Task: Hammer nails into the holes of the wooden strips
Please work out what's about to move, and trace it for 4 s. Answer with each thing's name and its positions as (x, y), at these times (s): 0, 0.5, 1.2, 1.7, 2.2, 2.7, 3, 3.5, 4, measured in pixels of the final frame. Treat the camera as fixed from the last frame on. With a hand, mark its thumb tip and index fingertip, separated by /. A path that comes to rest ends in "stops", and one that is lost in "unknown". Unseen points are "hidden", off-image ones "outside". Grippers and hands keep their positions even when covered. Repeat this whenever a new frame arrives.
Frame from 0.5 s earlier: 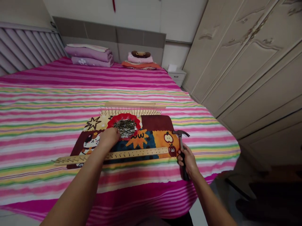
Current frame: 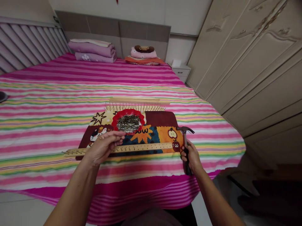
claw hammer with black handle: (186, 146) (186, 145) (186, 145) (186, 145) (186, 145) (169, 151) (155, 156) (152, 156) (187, 142)
small metal nail: (124, 136) (130, 141) (137, 147) stops
left hand: (123, 137)/(124, 134) (132, 142)/(130, 139) (137, 148)/(137, 148) (138, 149)/(138, 150) (137, 148)/(137, 149) (138, 149)/(139, 151) (139, 149)/(140, 151) (139, 150)/(139, 151) (137, 151)/(138, 150)

